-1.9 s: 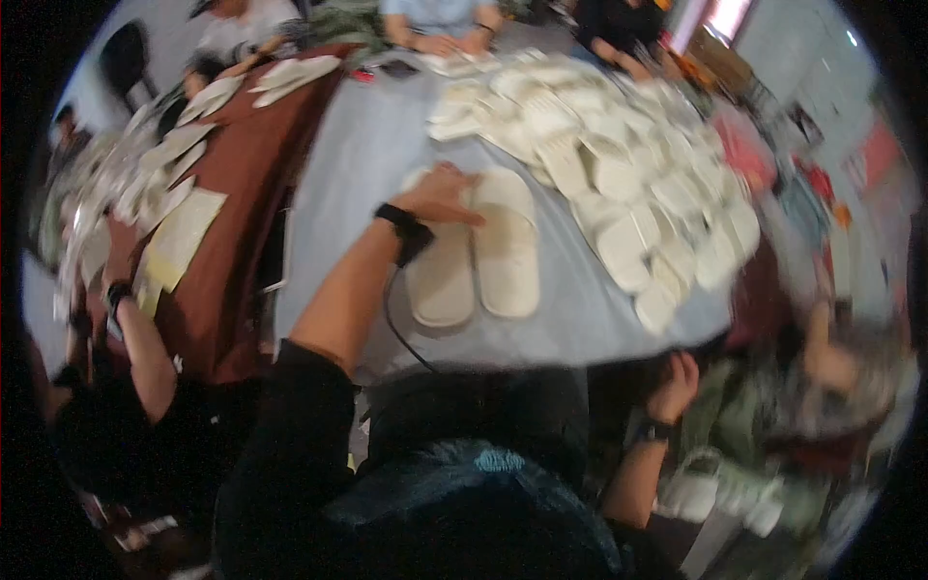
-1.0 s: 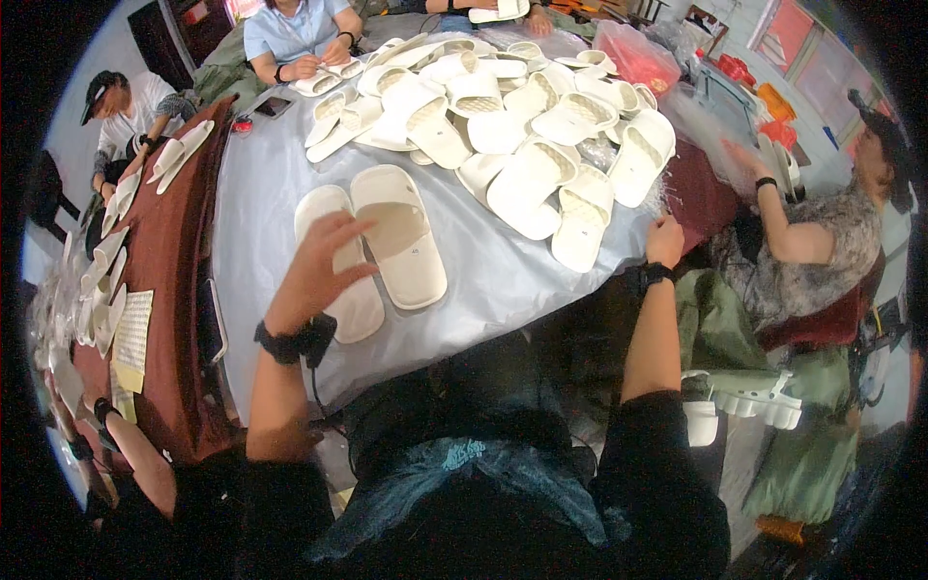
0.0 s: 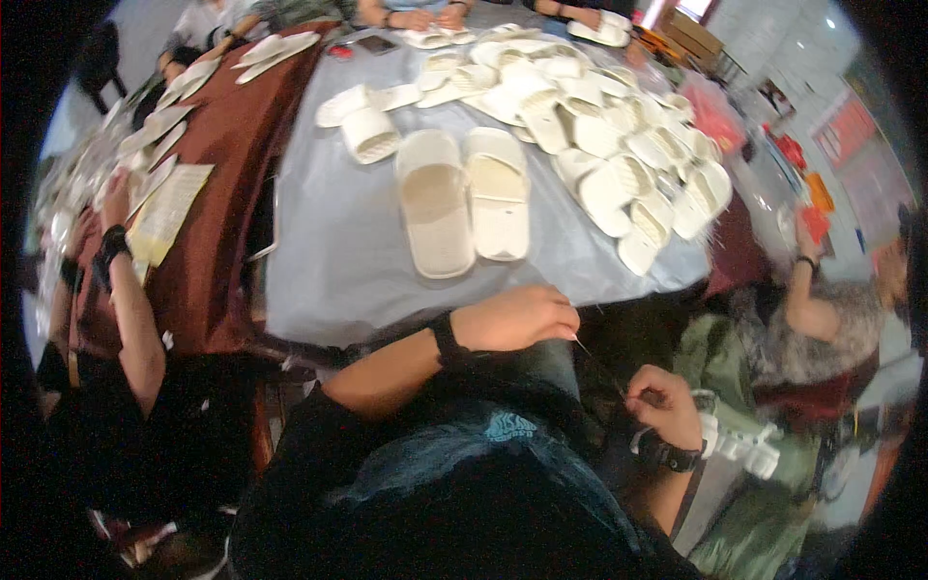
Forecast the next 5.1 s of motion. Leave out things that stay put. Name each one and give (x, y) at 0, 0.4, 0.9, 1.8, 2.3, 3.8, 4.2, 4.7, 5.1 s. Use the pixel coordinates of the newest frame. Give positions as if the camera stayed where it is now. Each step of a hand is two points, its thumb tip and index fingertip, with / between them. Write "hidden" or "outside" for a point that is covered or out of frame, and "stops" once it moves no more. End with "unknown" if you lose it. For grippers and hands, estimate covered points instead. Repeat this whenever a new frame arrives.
white slipper with smooth insole: (497, 194) (497, 194) (497, 194) (497, 194) (497, 194) (497, 194) (497, 194) (570, 273) (577, 276)
left hand: (570, 341)/(569, 331) (544, 342)/(534, 345) (558, 377)/(557, 402) (570, 280)/(569, 309) (551, 276)/(543, 290) (502, 246)/(520, 230) (480, 165)/(480, 160) (473, 175)/(475, 171) (487, 164)/(486, 164)
right hand: (630, 407)/(636, 399) (626, 294)/(631, 292) (586, 318)/(586, 314) (608, 294)/(596, 262) (613, 316)/(613, 311) (574, 297)/(587, 303) (574, 273)/(581, 280) (556, 264)/(566, 266) (569, 277)/(570, 262)

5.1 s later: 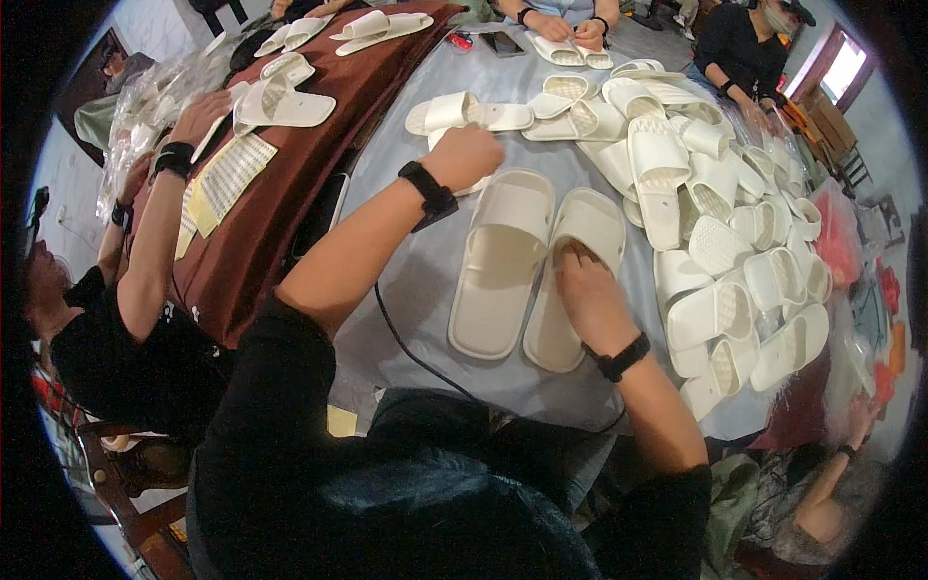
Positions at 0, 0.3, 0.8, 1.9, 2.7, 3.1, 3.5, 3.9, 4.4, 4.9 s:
white slipper with smooth insole: (574, 275) (566, 286) (549, 298) (560, 414) stops
left hand: (484, 164)/(483, 164) (538, 181)/(536, 182) (549, 211)/(536, 207) (571, 313)/(569, 313) (575, 320)/(569, 323) (573, 319)/(568, 317) (574, 324)/(572, 324) stops
right hand: (566, 277)/(567, 262) (556, 286)/(556, 268) (539, 299)/(540, 288) (572, 329)/(575, 312) (591, 321)/(589, 323) (586, 326)/(587, 326) (594, 322)/(592, 325) (591, 323)/(587, 327) stops

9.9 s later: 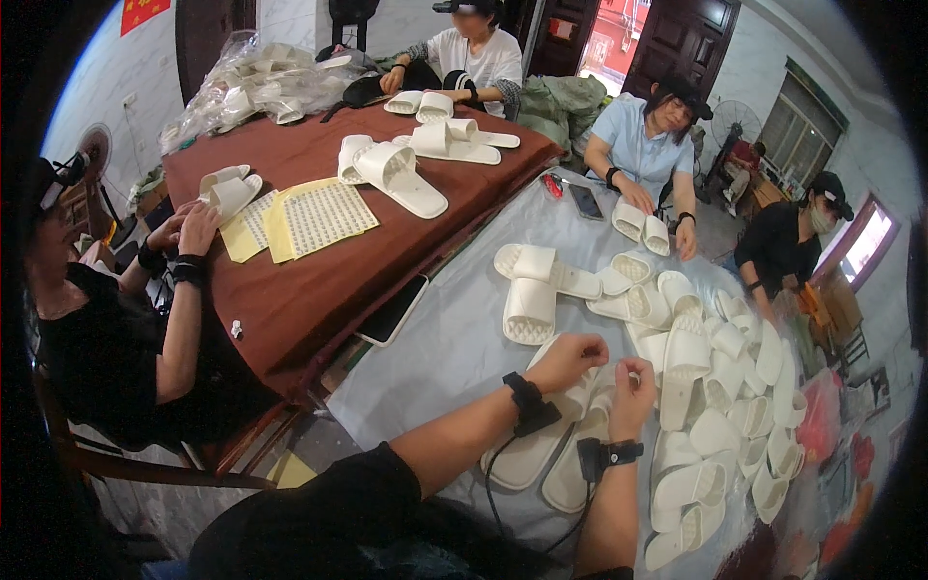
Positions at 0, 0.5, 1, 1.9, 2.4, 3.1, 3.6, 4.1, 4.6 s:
white slipper with smooth insole: (536, 435) (536, 435) (536, 435) (536, 435) (536, 435) (536, 435) (554, 409) (753, 427) hidden
white slipper with smooth insole: (580, 445) (580, 445) (580, 445) (580, 445) (593, 442) (625, 420) (612, 416) (779, 451) hidden
white slipper with textured insole: (529, 306) (529, 306) (529, 306) (529, 306) (529, 306) (530, 297) (524, 276) (577, 314) (538, 390)
white slipper with textured insole: (548, 271) (548, 271) (548, 271) (548, 271) (548, 271) (548, 271) (563, 271) (548, 267) (571, 344)
left hand: (605, 360)/(602, 359) (604, 361)/(601, 359) (602, 364)/(601, 359) (596, 338)/(595, 339) (589, 322)/(587, 319) (520, 311)/(521, 272) (498, 281)/(500, 261) (537, 302)/(551, 282) (515, 361)/(530, 338)
right hand: (620, 368)/(623, 367) (614, 369)/(618, 369) (613, 370)/(616, 369) (586, 414)/(591, 401) (563, 428)/(577, 381) (605, 409)/(622, 380) (591, 391)/(604, 388) (780, 430)/(792, 415) (616, 399)/(622, 370)

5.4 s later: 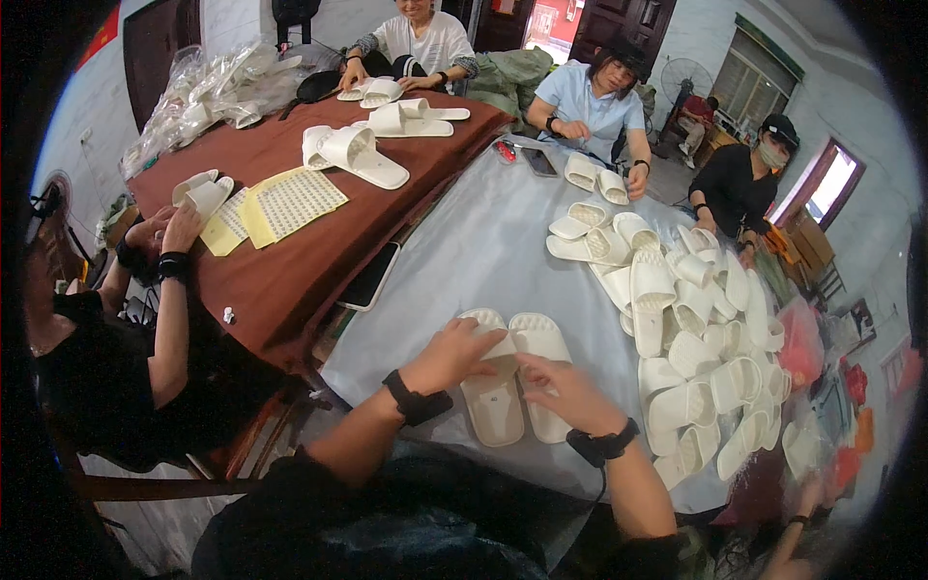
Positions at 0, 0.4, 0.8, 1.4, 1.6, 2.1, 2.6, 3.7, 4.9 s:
white slipper with textured insole: (490, 383) (509, 362) (513, 351) (512, 353) (510, 351) (508, 353) (502, 350) (503, 344) (524, 354)
white slipper with textured insole: (545, 376) (563, 380) (568, 369) (567, 370) (565, 368) (566, 369) (563, 371) (563, 367) (578, 360)
left hand: (491, 373)/(502, 329) (525, 349)/(540, 318) (535, 325)/(550, 293) (532, 294)/(538, 284) (518, 280)/(523, 270) (540, 300)/(540, 294) (558, 310)/(555, 302) (550, 305)/(546, 302) (404, 182)/(404, 161)
right hand: (529, 395)/(521, 354) (579, 376)/(584, 342) (583, 360)/(595, 333) (595, 326)/(593, 321) (588, 328)/(586, 321) (581, 324)/(576, 316) (584, 322)/(581, 311) (599, 318)/(596, 319) (533, 371)/(540, 338)

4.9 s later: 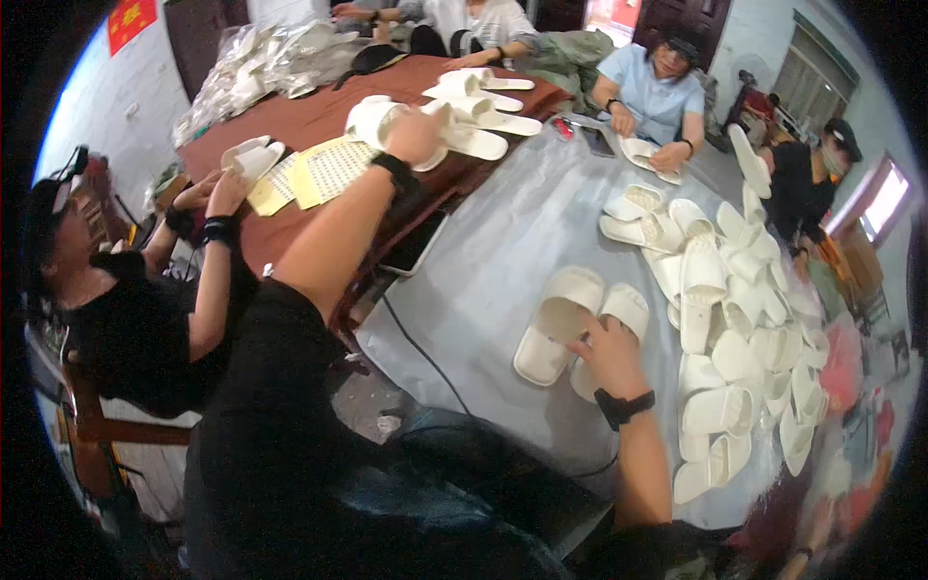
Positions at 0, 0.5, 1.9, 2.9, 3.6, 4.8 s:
white slipper with textured insole: (558, 326) (744, 278) hidden hidden hidden hidden
white slipper with textured insole: (612, 336) (782, 304) hidden hidden hidden hidden
white slipper with textured insole: (406, 138) (376, 133) (560, 353) (556, 334) stops
white slipper with textured insole: (368, 120) (356, 118) (561, 406) (610, 354) (607, 352) (606, 360)
left hand: (442, 146)/(442, 125) (353, 106)/(348, 87) (596, 319)/(616, 310) (564, 315)/(599, 288) (596, 309)/(614, 295) (615, 314)/(615, 309)
right hand: (566, 345)/(576, 311) (727, 307)/(751, 305) (637, 369)/(640, 348) (625, 352)/(637, 297) (597, 342)/(598, 334) (623, 324)/(628, 320)

